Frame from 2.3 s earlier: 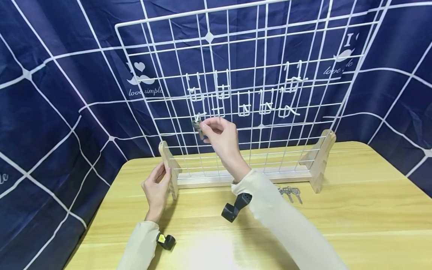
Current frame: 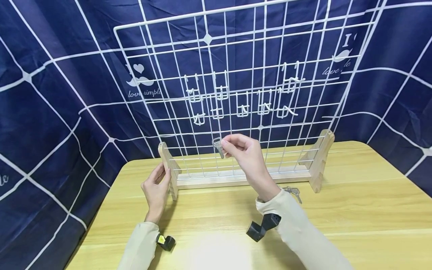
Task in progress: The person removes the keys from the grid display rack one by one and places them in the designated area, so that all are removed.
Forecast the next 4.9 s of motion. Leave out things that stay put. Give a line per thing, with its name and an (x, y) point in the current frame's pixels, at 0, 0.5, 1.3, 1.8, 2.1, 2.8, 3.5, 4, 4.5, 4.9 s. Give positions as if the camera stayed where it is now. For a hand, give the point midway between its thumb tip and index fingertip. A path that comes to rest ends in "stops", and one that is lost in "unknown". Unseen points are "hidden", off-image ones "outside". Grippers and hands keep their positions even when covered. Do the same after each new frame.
silver key with ring: (219, 147) (231, 157) (249, 167) (256, 169) (261, 169) (278, 175) (295, 181) (302, 185) (306, 191) (306, 195)
right hand: (228, 143) (243, 155) (259, 165) (267, 167) (272, 168) (289, 173) (306, 179) (313, 183) (318, 188) (317, 192)

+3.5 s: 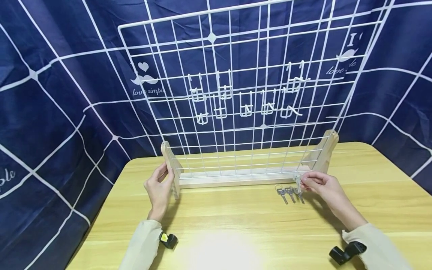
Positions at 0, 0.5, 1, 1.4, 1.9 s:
silver key with ring: (298, 181) (305, 186) (309, 192) (308, 195) (306, 197)
right hand: (310, 180) (317, 184) (321, 189) (320, 193) (313, 195)

